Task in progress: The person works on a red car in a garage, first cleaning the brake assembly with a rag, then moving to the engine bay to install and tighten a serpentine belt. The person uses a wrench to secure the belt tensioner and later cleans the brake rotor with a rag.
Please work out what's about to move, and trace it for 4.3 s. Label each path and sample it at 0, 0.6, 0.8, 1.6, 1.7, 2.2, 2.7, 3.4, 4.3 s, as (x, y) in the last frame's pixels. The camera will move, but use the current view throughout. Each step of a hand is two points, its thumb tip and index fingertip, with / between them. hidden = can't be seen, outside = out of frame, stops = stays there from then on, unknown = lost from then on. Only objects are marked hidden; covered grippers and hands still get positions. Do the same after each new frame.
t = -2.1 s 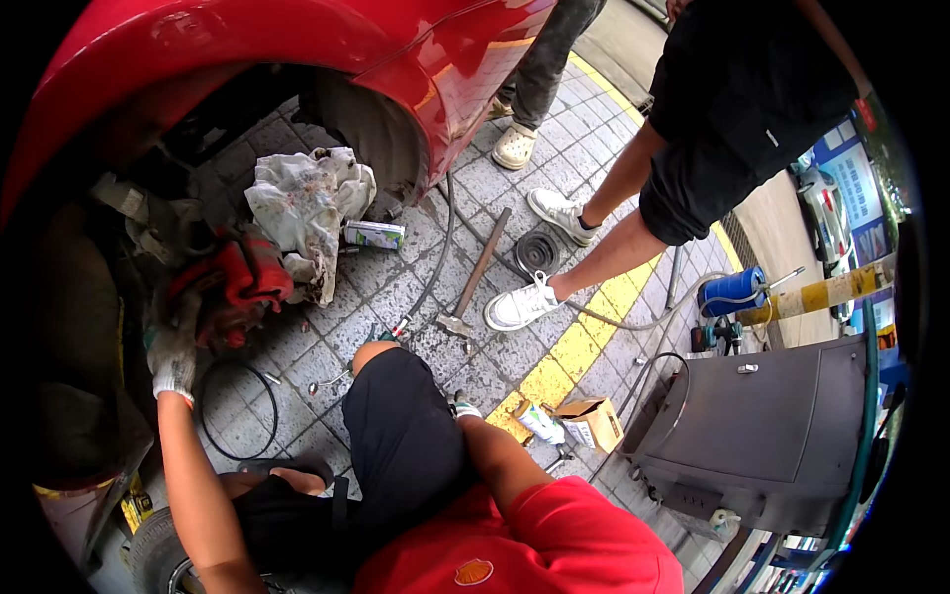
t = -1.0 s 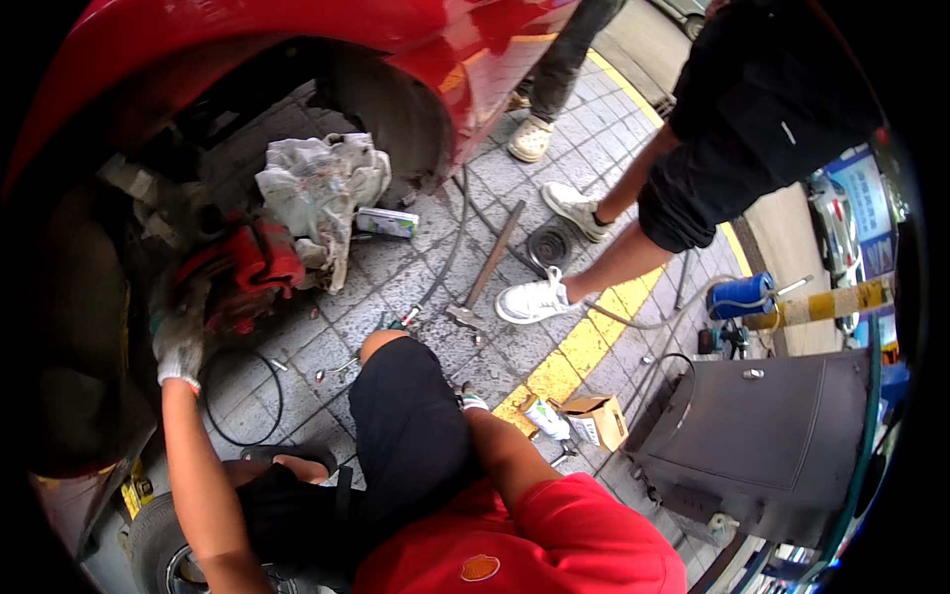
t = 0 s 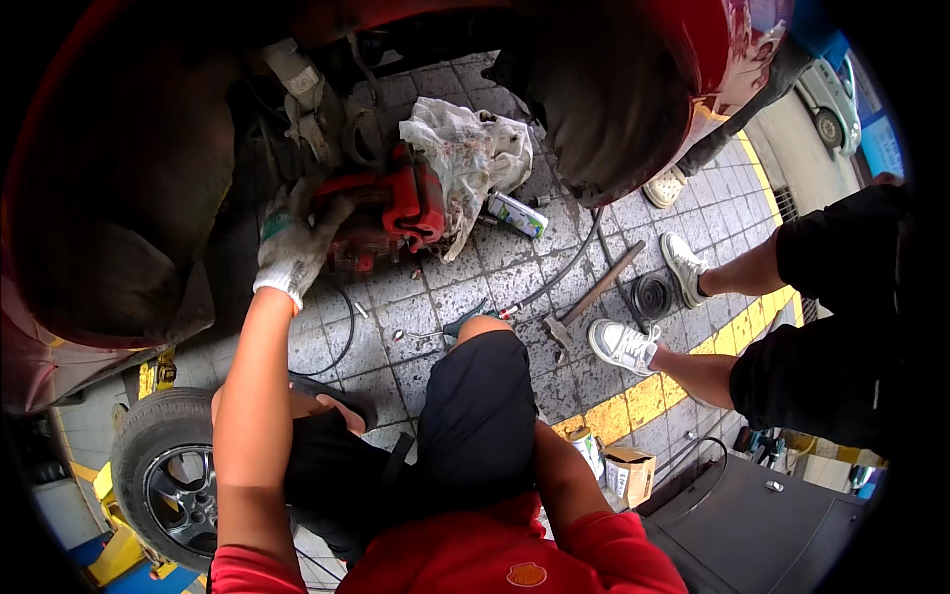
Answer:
left hand: (347, 204)/(313, 173) (341, 207)/(318, 174) (344, 202)/(315, 172) (342, 200)/(314, 171) (326, 209)/(308, 181) (365, 203)/(338, 172) (355, 204)/(332, 167) (349, 203)/(325, 170) (366, 203)/(325, 165)

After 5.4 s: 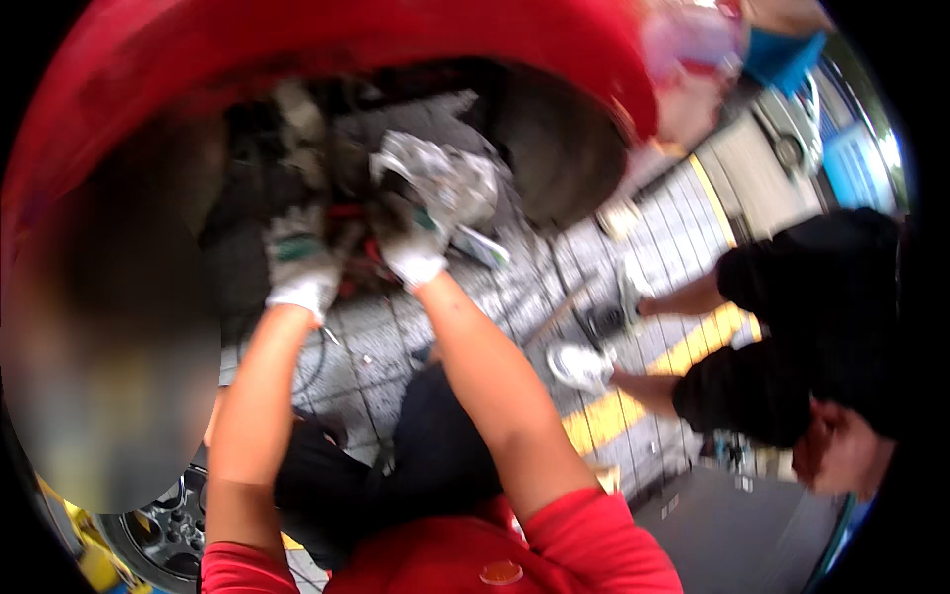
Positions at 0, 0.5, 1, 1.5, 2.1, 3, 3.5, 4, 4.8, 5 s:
left hand: (348, 229)/(309, 199) (348, 228)/(327, 187) (329, 246)/(336, 212) (260, 265)/(286, 225) unknown
right hand: (375, 212)/(376, 204) (516, 373)/(527, 364) (457, 470)/(485, 447) (466, 463)/(479, 448) outside outside/(517, 580) outside (567, 534)/(563, 520) unknown

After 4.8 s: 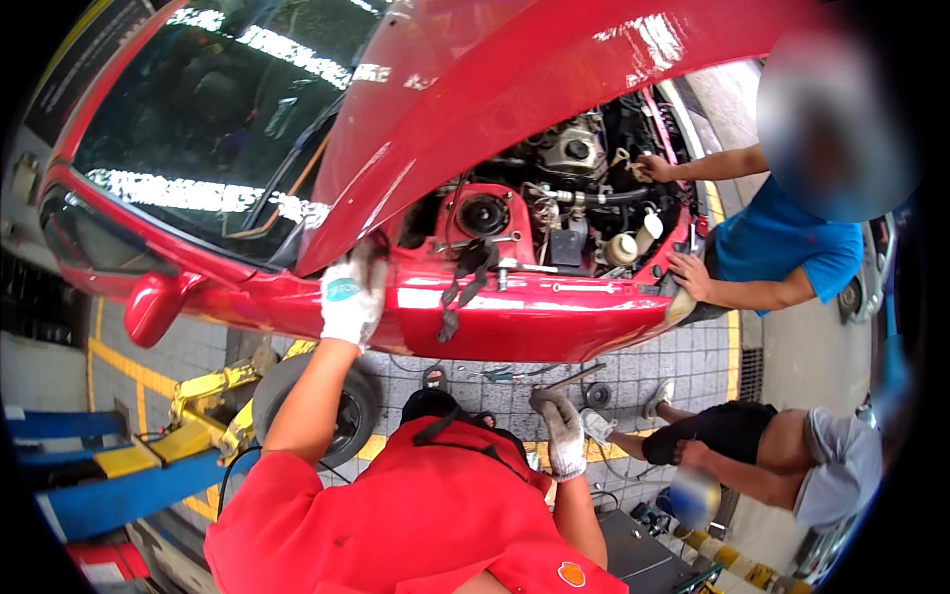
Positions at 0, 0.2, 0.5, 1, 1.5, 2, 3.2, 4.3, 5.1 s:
toothed metal timing gear: (371, 245) (370, 245) (368, 246) (381, 262) (506, 381) (538, 380) (621, 296) (616, 171) (579, 185)
left hand: (381, 265)/(365, 242) (391, 260)/(369, 232) (394, 262)/(365, 237) (421, 266)/(387, 256) (483, 366)/(497, 347) (529, 393)/(536, 361) (626, 314)/(619, 292) (551, 206)/(548, 208) (555, 211)/(552, 215)
right hand: (545, 405)/(537, 397) (536, 395)/(528, 386) (525, 375)/(516, 367) (571, 370)/(561, 364) (542, 418)/(535, 381) (518, 431)/(537, 384) (628, 330)/(619, 304) (636, 179)/(624, 164) (598, 195)/(594, 187)

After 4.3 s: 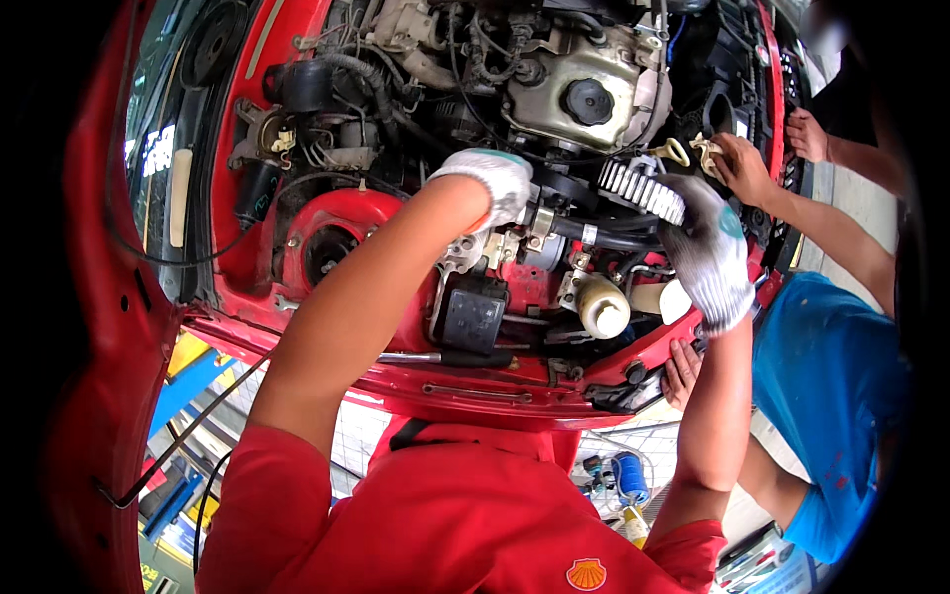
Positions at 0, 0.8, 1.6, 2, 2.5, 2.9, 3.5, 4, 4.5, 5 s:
toothed metal timing gear: (641, 192) (587, 151) (578, 146) (577, 143) (582, 149) (584, 151) (579, 152) (571, 148) (571, 152) (559, 151)
left hand: (501, 207)/(503, 199) (532, 187)/(531, 186) (534, 173)/(529, 178) (527, 166)/(521, 166) (528, 165)/(526, 155) (532, 178)/(533, 165) (533, 160)/(527, 156) (530, 153)/(522, 149) (531, 152)/(524, 149) (523, 168)/(519, 162)
right hand: (676, 226)/(666, 183) (613, 186)/(616, 161) (604, 177)/(619, 157) (604, 176)/(599, 158) (589, 172)/(603, 160) (593, 179)/(613, 170) (574, 173)/(599, 179) (590, 179)/(578, 165) (576, 175)/(586, 172) (570, 179)/(584, 179)

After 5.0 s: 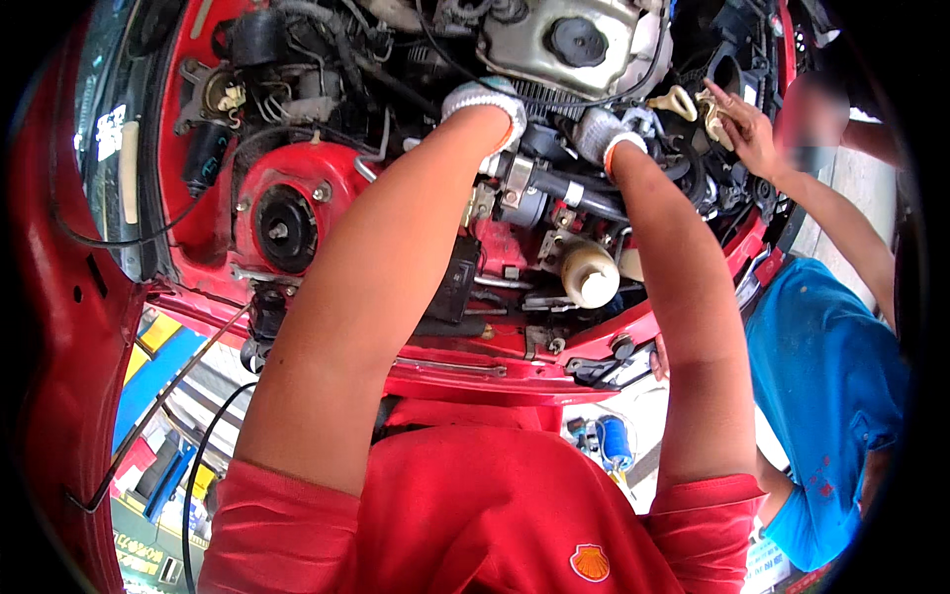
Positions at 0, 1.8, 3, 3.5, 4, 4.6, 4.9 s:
toothed metal timing gear: (546, 99) (524, 109) (545, 110) (536, 102) (528, 101) (544, 106) (552, 107)
left hand: (504, 115)/(500, 109) (490, 133)/(487, 137) (531, 138)/(527, 137) (525, 128)/(530, 134) (550, 140)/(546, 142) (534, 133)/(531, 131) (539, 129)/(536, 132)
right hand: (558, 131)/(574, 132) (522, 122)/(529, 120) (540, 123)/(545, 114) (533, 119)/(542, 115) (548, 122)/(564, 123) (542, 125)/(547, 117) (538, 123)/(553, 123)

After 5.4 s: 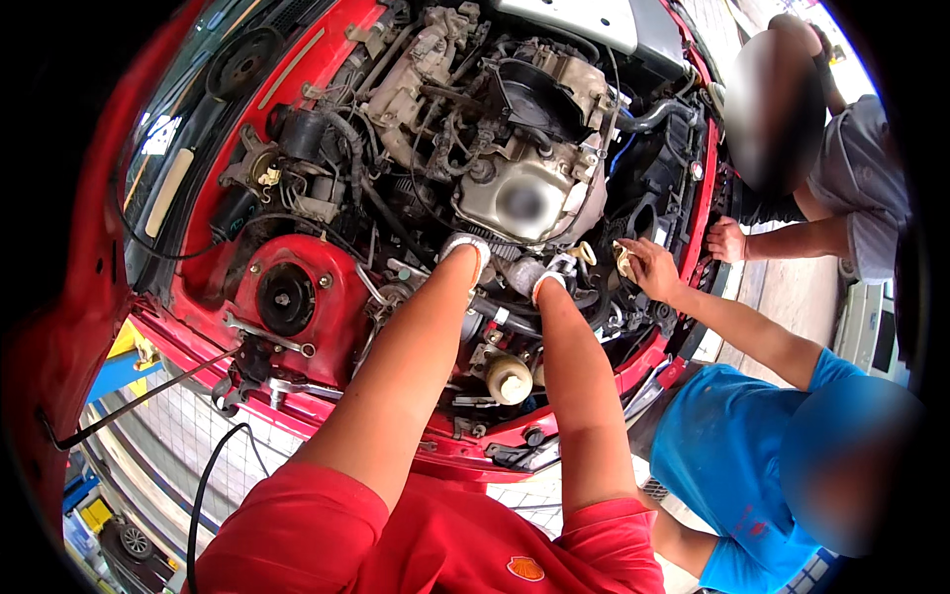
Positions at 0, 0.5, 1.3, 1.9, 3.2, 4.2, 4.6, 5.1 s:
toothed metal timing gear: (500, 249) (499, 247) (496, 243) (498, 248) (491, 242) (490, 238) (485, 238) (475, 240)
right hand: (487, 261)/(502, 265) (490, 271)/(506, 269) (503, 288)/(505, 288) (497, 287)/(495, 285) (498, 290)/(494, 289) (491, 283)/(490, 282) (486, 281)/(483, 282) (480, 281)/(477, 279)

